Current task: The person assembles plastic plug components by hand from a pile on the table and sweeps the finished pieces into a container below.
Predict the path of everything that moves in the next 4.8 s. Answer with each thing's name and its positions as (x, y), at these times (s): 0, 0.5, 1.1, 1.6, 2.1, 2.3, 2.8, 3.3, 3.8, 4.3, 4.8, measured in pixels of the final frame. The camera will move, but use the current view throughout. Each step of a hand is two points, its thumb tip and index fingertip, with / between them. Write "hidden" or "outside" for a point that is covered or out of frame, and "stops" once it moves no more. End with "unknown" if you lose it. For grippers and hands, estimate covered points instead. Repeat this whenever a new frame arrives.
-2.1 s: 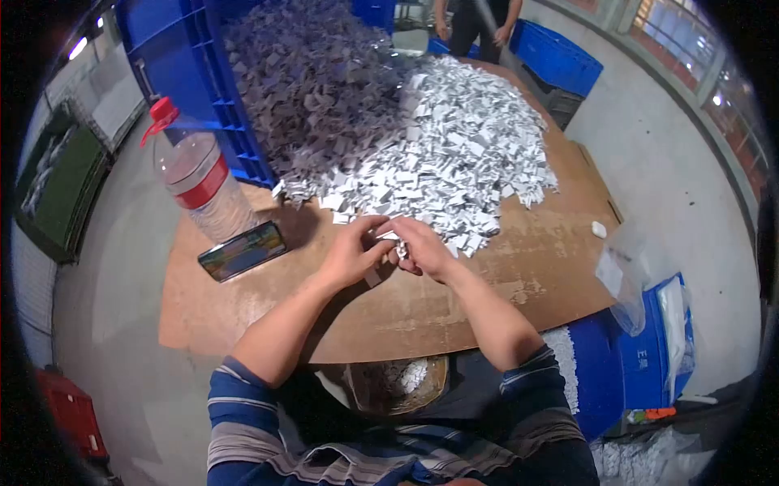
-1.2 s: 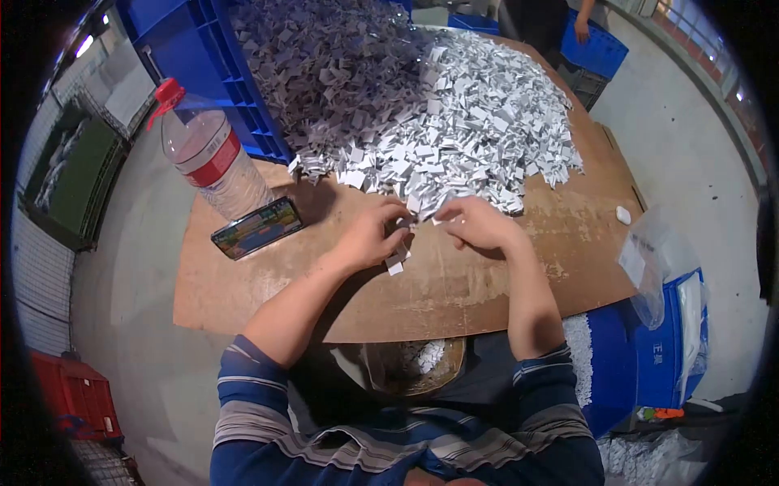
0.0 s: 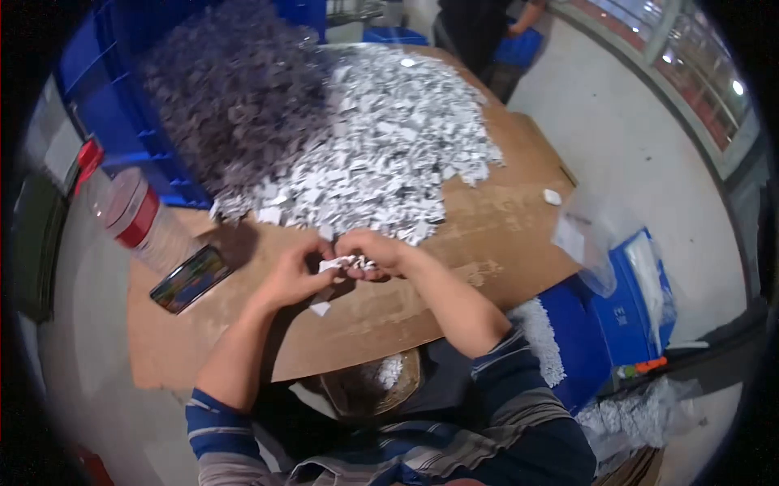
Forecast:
handful of small white plastic plugs: (363, 262) hidden hidden (385, 214) (375, 217) (364, 236) (342, 247) (349, 250) (353, 245) (342, 264) (346, 273)
left hand: (331, 272)/(329, 261) (336, 289)/(337, 274) (324, 262)/(322, 252) (323, 258)/(317, 240) (324, 253)/(322, 245) (317, 242)/(318, 242) (316, 241)/(318, 244) (309, 237)/(307, 250) (250, 306)/(240, 304) (231, 312)/(214, 305) (308, 288)/(296, 266)
right hand: (342, 250)/(347, 266) (347, 281)/(362, 284) (356, 235)/(365, 242) (372, 223)/(370, 211) (356, 235)/(357, 218) (343, 240)/(344, 223) (330, 257)/(326, 240) (339, 229)/(337, 228) (344, 263)/(337, 261) (339, 273)/(335, 261) (335, 265)/(328, 259)

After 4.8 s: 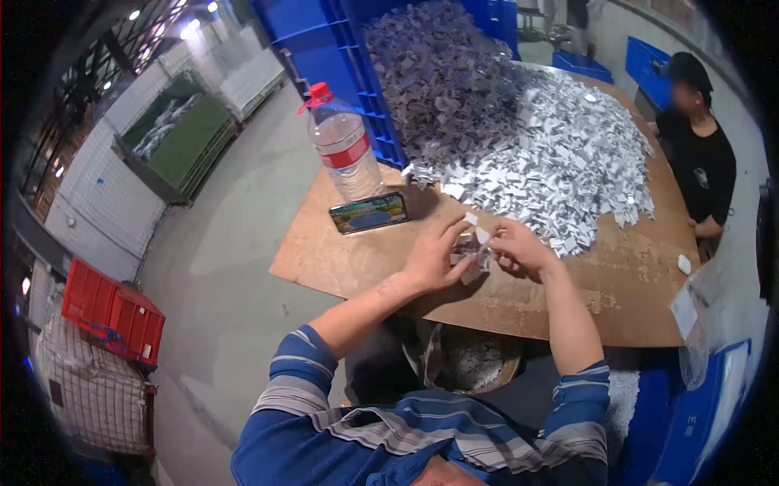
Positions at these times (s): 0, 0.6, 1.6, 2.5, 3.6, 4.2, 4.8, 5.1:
handful of small white plastic plugs: (499, 253) (513, 237) (508, 238) (538, 225) (525, 226) (526, 229) (520, 245) (517, 235)
left hand: (466, 251)/(465, 230) (478, 216)/(485, 212) (494, 232)/(499, 227) (490, 235)/(498, 221) (486, 236)/(496, 233) (491, 237)/(489, 226) stops
right hand: (493, 243)/(489, 237) (502, 217)/(496, 216) (499, 242)/(495, 219) (526, 229)/(523, 227) (515, 232)/(513, 222) (519, 233)/(517, 223) (516, 251)/(511, 245) (508, 244)/(503, 234)

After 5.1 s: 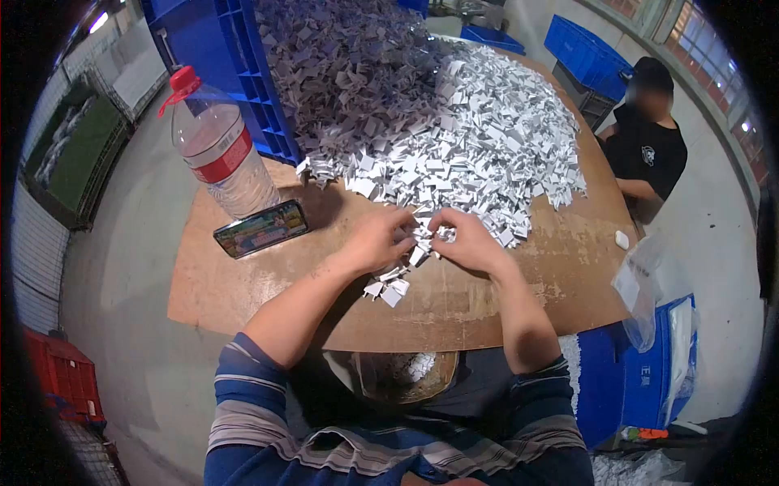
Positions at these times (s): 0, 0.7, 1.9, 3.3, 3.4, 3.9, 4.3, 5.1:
handful of small white plastic plugs: (446, 234) (467, 234) hidden (508, 215) (507, 221) (441, 231) (442, 231) (499, 205)
left hand: (408, 239)/(409, 227) (404, 232)/(403, 225) (415, 244)/(412, 227) (418, 248)/(425, 240) (419, 244)/(426, 236) (409, 242)/(418, 228) (420, 236)/(425, 217) (420, 233)/(414, 229)
right hand: (436, 247)/(429, 235) (452, 242)/(452, 229) (437, 235)/(435, 214) (496, 224)/(494, 220) (498, 227)/(496, 222) (434, 241)/(432, 224) (429, 243)/(430, 230) (498, 184)/(481, 184)

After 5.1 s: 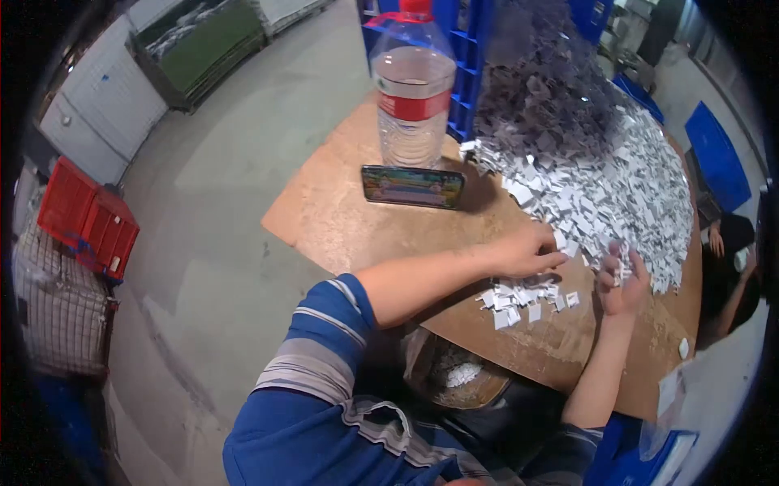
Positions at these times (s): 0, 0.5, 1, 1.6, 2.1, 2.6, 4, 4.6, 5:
handful of small white plastic plugs: (622, 267) (620, 269) hidden hidden (642, 270) hidden (605, 267) (588, 273) (569, 268)
left hand: (557, 261)/(550, 254) (539, 283)/(550, 276) (543, 259)/(549, 248) (565, 256)/(576, 244) (545, 261)/(547, 252) (549, 263)/(556, 246) (541, 232)/(541, 224) (540, 238)/(540, 229) (524, 258)/(526, 244)
right hand: (629, 249)/(615, 241) (606, 264)/(606, 257) (557, 268)/(561, 256) (587, 275)/(580, 259) (654, 249)/(648, 239) (579, 272)/(580, 247) (609, 247)/(598, 237) (584, 253)/(580, 247) (556, 265)/(556, 260)

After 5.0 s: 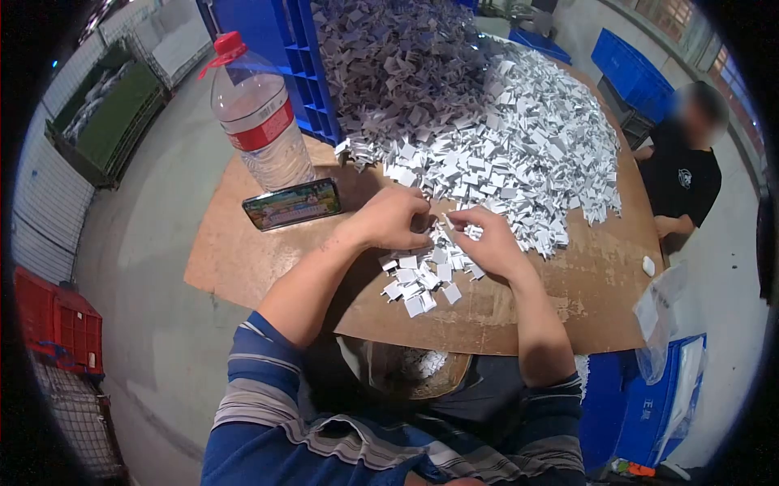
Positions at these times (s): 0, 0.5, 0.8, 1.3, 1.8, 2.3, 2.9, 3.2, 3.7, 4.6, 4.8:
handful of small white plastic plugs: (472, 232) (476, 241) (474, 230) (462, 228) (484, 215) (565, 273) hidden hidden hidden hidden hidden
left hand: (421, 237)/(419, 223) (440, 228)/(442, 213) (440, 226)/(447, 201) (439, 228)/(447, 200) (442, 207)/(440, 200) (431, 205)/(438, 200) (463, 241)/(457, 235) (456, 243)/(459, 233) (455, 238)/(452, 238) (443, 229)/(454, 222) (448, 233)/(456, 224)
right hand: (456, 234)/(456, 229) (465, 251)/(459, 244) (463, 236)/(460, 219) (453, 236)/(449, 217) (473, 228)/(468, 210) (566, 263)/(556, 244) (599, 343)/(606, 342) (329, 259)/(341, 256) (304, 209)/(332, 222) (506, 232)/(510, 234) (530, 257)/(537, 250)

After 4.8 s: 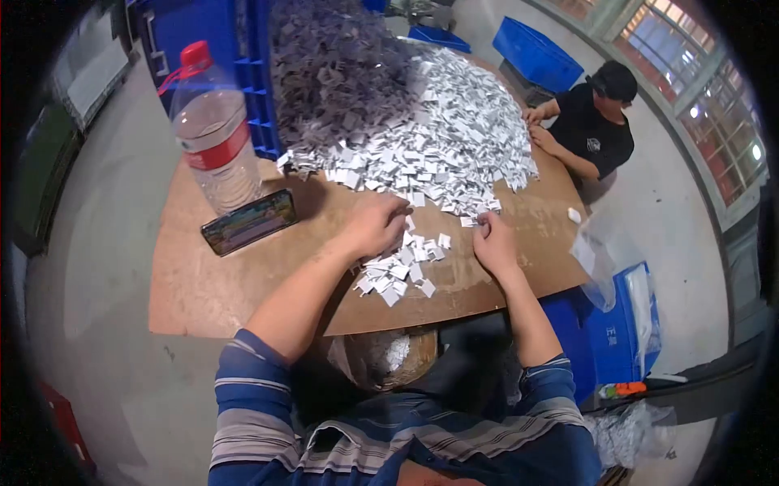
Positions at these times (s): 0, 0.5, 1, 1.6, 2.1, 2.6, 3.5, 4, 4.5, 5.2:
blue bin of small white plugs: (570, 340) (570, 340) (570, 340) (570, 340) (570, 340) (570, 340) (570, 340) (570, 340) (571, 343) (585, 348)
left hand: (401, 220)/(405, 211) (399, 228)/(402, 212) (400, 219)/(398, 205) (403, 211)/(392, 215) (299, 401)/(299, 407) (336, 438)/(329, 437) (312, 405)/(303, 404) (305, 418)/(295, 416) (278, 418)/(265, 417) (370, 325)/(357, 279)
right hand: (473, 227)/(477, 220) (442, 210)/(451, 199) (417, 217)/(415, 200) (422, 205)/(416, 186) (550, 277)/(550, 269) (461, 382)/(453, 381) (461, 381)/(454, 374) (459, 386)/(460, 381) (530, 369)/(533, 364) (469, 269)/(474, 244)

